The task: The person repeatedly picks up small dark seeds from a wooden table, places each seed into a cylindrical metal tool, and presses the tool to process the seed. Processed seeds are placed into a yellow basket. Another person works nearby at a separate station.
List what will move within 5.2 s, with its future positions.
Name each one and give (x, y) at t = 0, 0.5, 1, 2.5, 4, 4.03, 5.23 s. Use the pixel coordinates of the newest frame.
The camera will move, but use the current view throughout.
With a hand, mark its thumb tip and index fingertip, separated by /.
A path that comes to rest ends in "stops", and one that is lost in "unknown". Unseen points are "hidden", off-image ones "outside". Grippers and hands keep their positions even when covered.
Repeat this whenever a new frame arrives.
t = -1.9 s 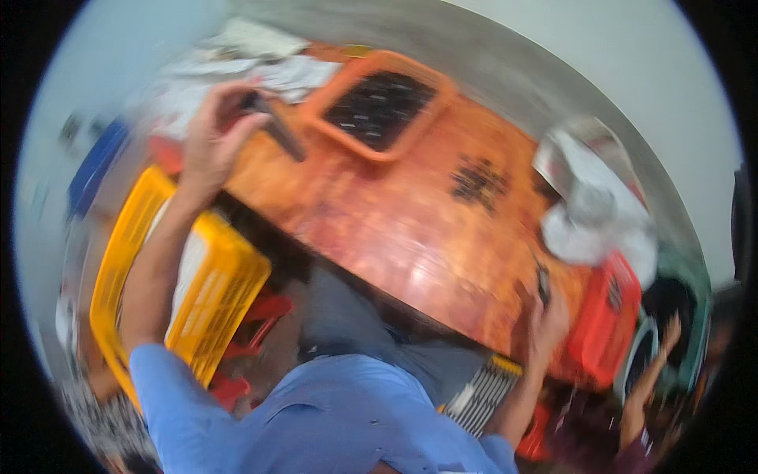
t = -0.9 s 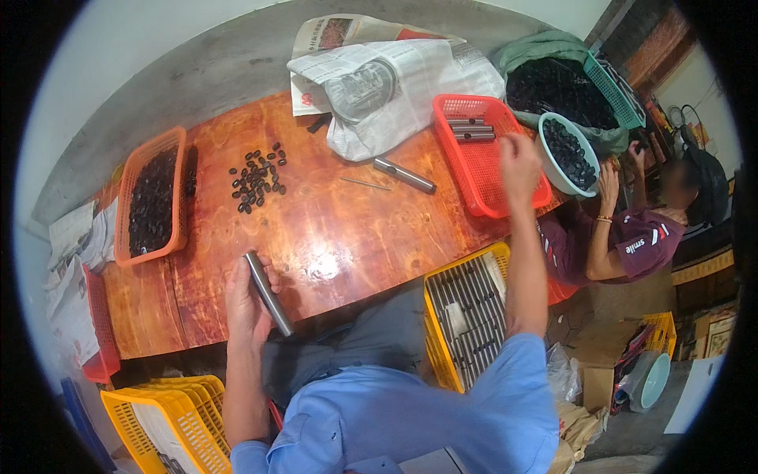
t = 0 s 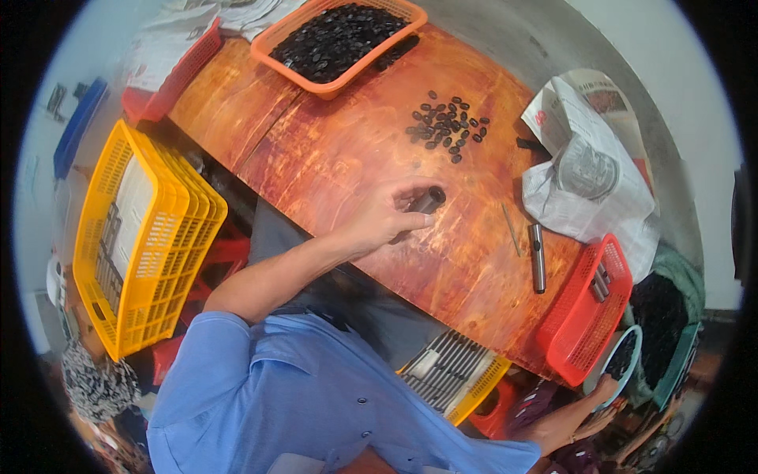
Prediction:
dark metal tube: (424, 205) (396, 218) (374, 230) (374, 227) (350, 276) (349, 278) (356, 302)
round black end cap: hidden hidden (507, 245) hidden hidden hidden (357, 301)
left hand: (431, 222)/(442, 188) (392, 184)/(407, 195) (385, 218)/(402, 199) (376, 244)/(380, 188) (346, 229)/(343, 263) (346, 229)/(343, 264) (362, 328)/(354, 323)
right hand: (605, 376)/(605, 380) (643, 359)/(645, 356) (503, 254)/(515, 234) (361, 263)/(390, 227) (337, 276)/(351, 255) (335, 278)/(349, 257) (330, 295)/(341, 277)

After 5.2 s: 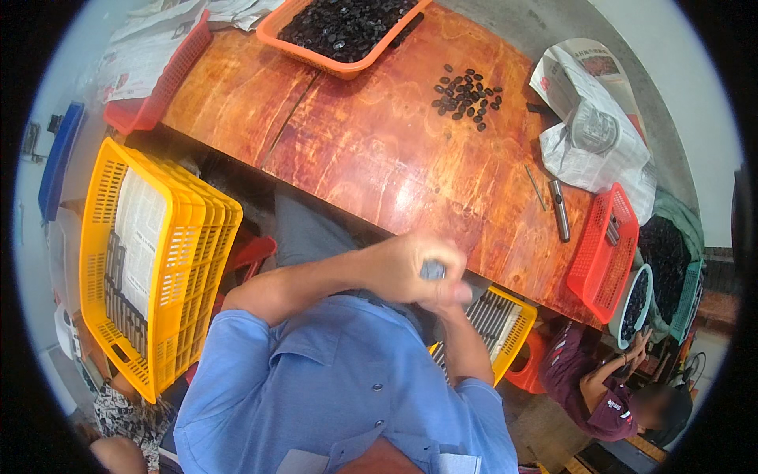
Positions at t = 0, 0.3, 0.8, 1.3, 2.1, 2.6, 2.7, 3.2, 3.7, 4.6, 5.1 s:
dark metal tube: (432, 270) (433, 243) (421, 260) (421, 210) (265, 188) (89, 254) (100, 255) (120, 260) (118, 260) hidden hidden
round black end cap: (432, 269) (433, 236) hidden hidden hidden hidden hidden hidden hidden hidden hidden
left hand: (460, 290)/(442, 290) (435, 214)/(458, 241) (439, 238)/(426, 265) (429, 225)/(435, 196) (261, 198)/(248, 155) (92, 250)/(84, 243) (102, 254)/(95, 245) (119, 260)/(118, 253) (125, 261)/(113, 258) (134, 244)/(121, 237) (133, 239)/(118, 236)
right hand: (394, 270)/(402, 250) (405, 240)/(417, 225) (392, 256)/(403, 250) (399, 231)/(403, 232) (403, 223)/(409, 200) (438, 191)/(440, 185) (441, 190)/(443, 185) (445, 190)/(449, 188) (439, 189)/(447, 186) (447, 187)/(450, 185) (438, 188)/(444, 183)

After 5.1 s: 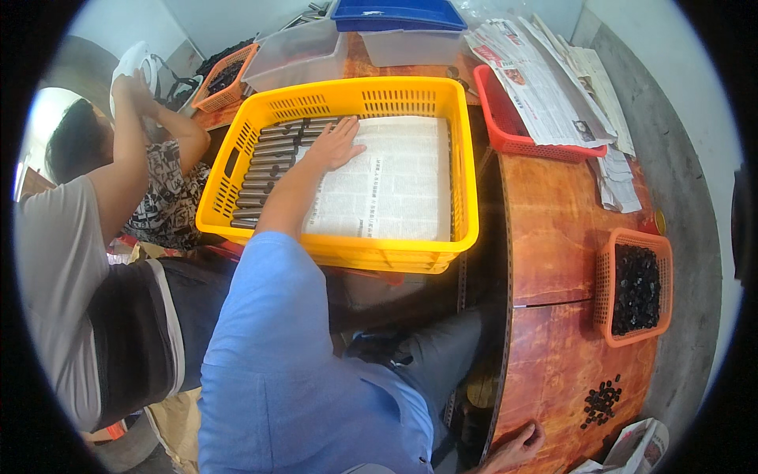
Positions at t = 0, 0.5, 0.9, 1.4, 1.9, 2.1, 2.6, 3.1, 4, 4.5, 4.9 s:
dark metal tube: outside outside outside outside outside outside outside (559, 424) (562, 414) (562, 414) (568, 402)
left hand: (363, 146)/(355, 122) (356, 141)/(341, 119) (360, 137)/(343, 115) (340, 120)/(328, 104) (475, 50)/(485, 24) (604, 123)/(631, 111) (551, 440)/(561, 438) (565, 431)/(571, 424) (568, 416)/(573, 410) (573, 413)/(578, 407) (578, 400)/(586, 396)
right hand: (533, 422)/(535, 422) (533, 422)/(535, 424) (534, 427)/(534, 426) (528, 421)/(530, 419) (533, 471)/(542, 470) outside outside (529, 433)/(544, 434) (526, 433)/(529, 431) (526, 433)/(528, 432) (552, 431)/(556, 429)

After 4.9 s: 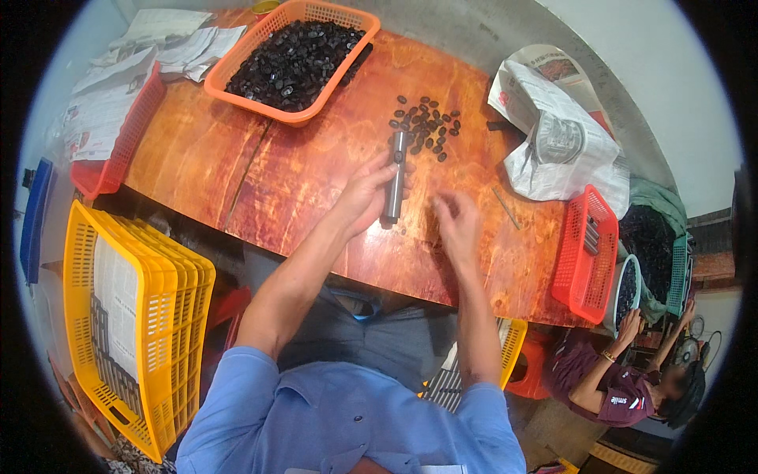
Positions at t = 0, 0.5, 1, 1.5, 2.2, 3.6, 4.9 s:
dark metal tube: (396, 177) (402, 187) (409, 197) (405, 189) (402, 187) (388, 205) (381, 195)
small black oval piece: hidden hidden (440, 157) (440, 163) (409, 169) hidden hidden
left hand: (395, 165)/(403, 150) (405, 184)/(415, 155) (410, 197)/(424, 167) (407, 183)/(415, 162) (400, 169)/(409, 152) (398, 172)/(406, 187) (397, 200)/(402, 175)
right hand: (435, 202)/(437, 194) (442, 160)/(447, 155) (445, 160)/(446, 156) (440, 167)/(446, 158) (413, 180)/(415, 164) (412, 172)/(409, 164) (420, 177)/(413, 166)

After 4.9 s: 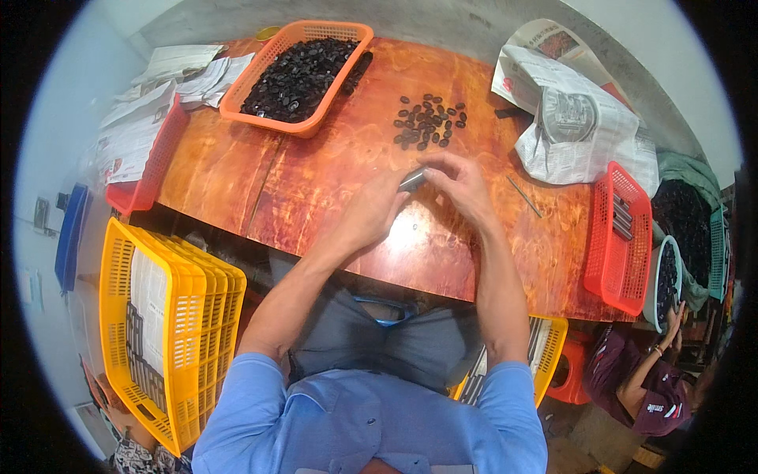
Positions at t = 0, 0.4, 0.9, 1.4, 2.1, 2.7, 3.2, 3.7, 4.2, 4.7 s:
dark metal tube: (391, 193) (397, 200) (398, 208) (396, 210) (396, 213) (395, 218) (393, 215) (394, 211) (382, 205) (386, 203)
left hand: (407, 197)/(410, 172) (407, 211)/(413, 187) (409, 218)/(416, 194) (409, 220)/(415, 197) (410, 224)/(411, 204) (407, 234)/(410, 210) (406, 226)/(410, 204) (408, 222)/(405, 203) (377, 181)/(398, 188) (377, 186)/(394, 186)
right hand: (428, 172)/(422, 163) (433, 194)/(426, 186) (436, 210)/(432, 197) (429, 204)/(430, 196) (419, 170)/(427, 169) (421, 174)/(427, 172) (423, 175)/(427, 171) (427, 169)/(432, 168) (436, 160)/(436, 169) (413, 194)/(416, 192)

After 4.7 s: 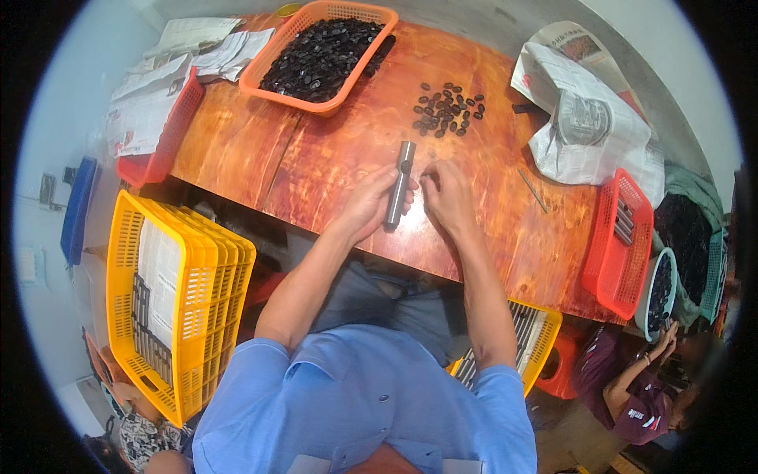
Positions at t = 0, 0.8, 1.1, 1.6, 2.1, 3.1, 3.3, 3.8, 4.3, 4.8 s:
dark metal tube: (400, 185) (405, 185) (405, 184) (408, 187) (404, 191) (403, 200) (398, 199) (406, 197) (414, 188) (413, 194)
left hand: (394, 168)/(410, 169) (395, 167)/(414, 167) (396, 168)/(414, 167) (403, 171)/(418, 162) (403, 172)/(417, 171) (408, 171)/(420, 188) (403, 175)/(417, 185) (423, 198)/(429, 174) (422, 196)/(436, 174) (424, 204)/(435, 184)
right hand: (427, 178)/(430, 176) (437, 191)/(439, 175) (441, 190)/(443, 179) (417, 184)/(419, 170) (414, 184)/(415, 167) (436, 182)/(432, 179) (437, 182)/(433, 179) (451, 170)/(439, 172) (451, 176)/(446, 174) (452, 192)/(448, 186)

